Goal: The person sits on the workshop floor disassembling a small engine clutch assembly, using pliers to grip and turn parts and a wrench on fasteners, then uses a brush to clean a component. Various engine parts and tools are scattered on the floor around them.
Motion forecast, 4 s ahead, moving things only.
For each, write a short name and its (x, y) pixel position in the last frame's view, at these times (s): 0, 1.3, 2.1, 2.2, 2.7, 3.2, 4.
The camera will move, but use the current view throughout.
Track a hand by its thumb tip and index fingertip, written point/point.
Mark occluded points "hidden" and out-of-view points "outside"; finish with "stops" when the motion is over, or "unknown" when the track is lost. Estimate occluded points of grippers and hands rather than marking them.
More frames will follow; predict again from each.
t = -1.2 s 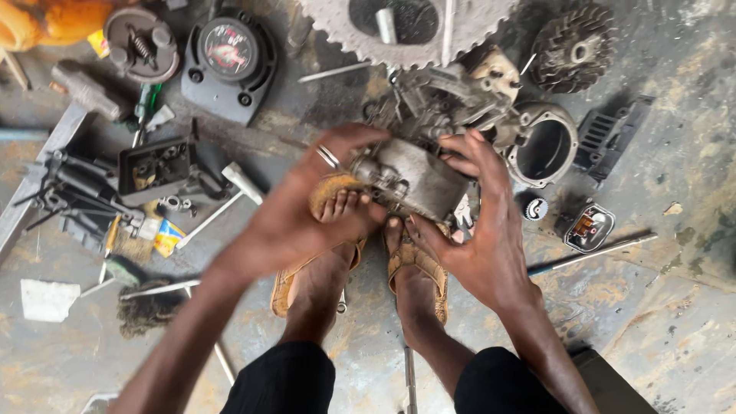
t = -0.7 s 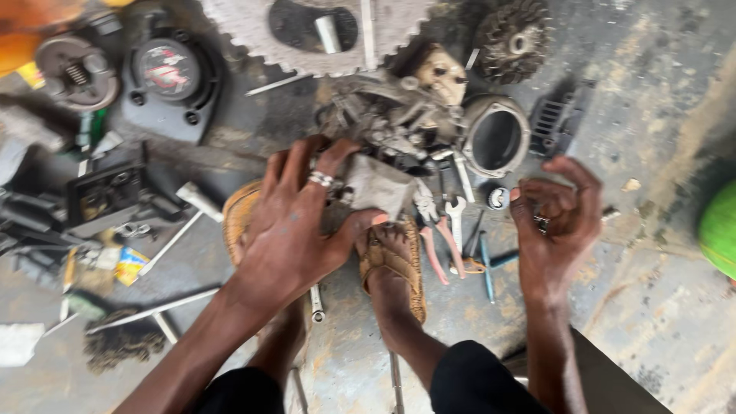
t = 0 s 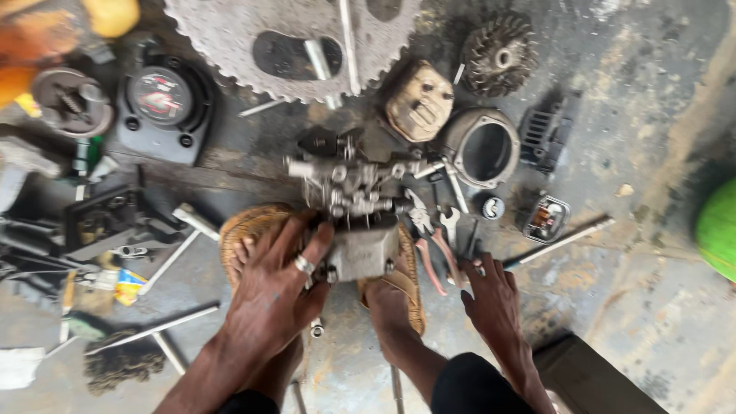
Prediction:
gray metal engine block: (354, 207) (352, 179) (357, 182) (356, 181) (357, 172) (360, 179) (347, 174)
orange-handled T-wrench: (471, 255) (467, 145) (425, 122) (422, 118) (426, 101) (413, 113) (403, 97)
left hand: (322, 285)/(330, 222) (346, 259)/(337, 193) (343, 263)/(332, 192) (342, 261)/(332, 192) (346, 265)/(342, 190) (342, 272)/(345, 200) (330, 254)/(332, 189)
right hand: (470, 289)/(465, 265) (457, 143)/(467, 122) (421, 130)/(425, 115) (430, 130)/(430, 112) (417, 70)/(446, 103) (395, 85)/(431, 116) (396, 84)/(423, 106)

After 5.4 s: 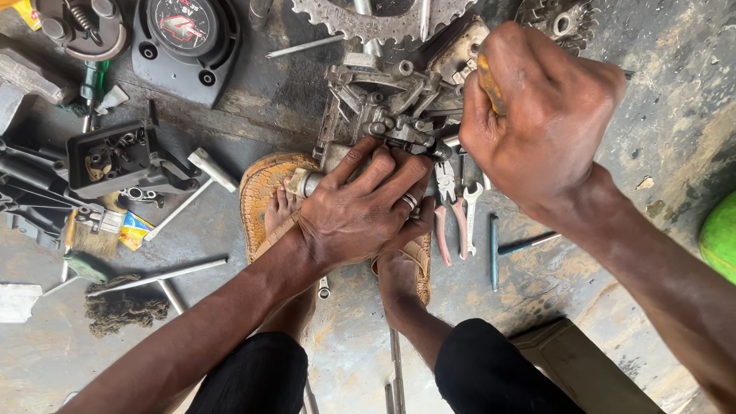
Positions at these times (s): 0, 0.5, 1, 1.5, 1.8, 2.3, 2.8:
gray metal engine block: (388, 130) (389, 138) (386, 142) (384, 139) (364, 124) (407, 193) (390, 152)
orange-handled T-wrench: (489, 87) (488, 161) (531, 165) (530, 165) (519, 177) (500, 166) (490, 167)
left hand: (417, 218)/(399, 196) (401, 249)/(403, 211) (394, 255)/(407, 210) (405, 249)/(416, 200) (456, 191)/(481, 135) (400, 169)/(428, 172) (413, 169)/(423, 151)
right hand: (489, 64)/(501, 85) (429, 154)/(481, 132) (506, 184)/(531, 149) (533, 198)/(541, 151) (539, 215)/(519, 212) (474, 216)/(488, 185) (463, 214)/(473, 164)

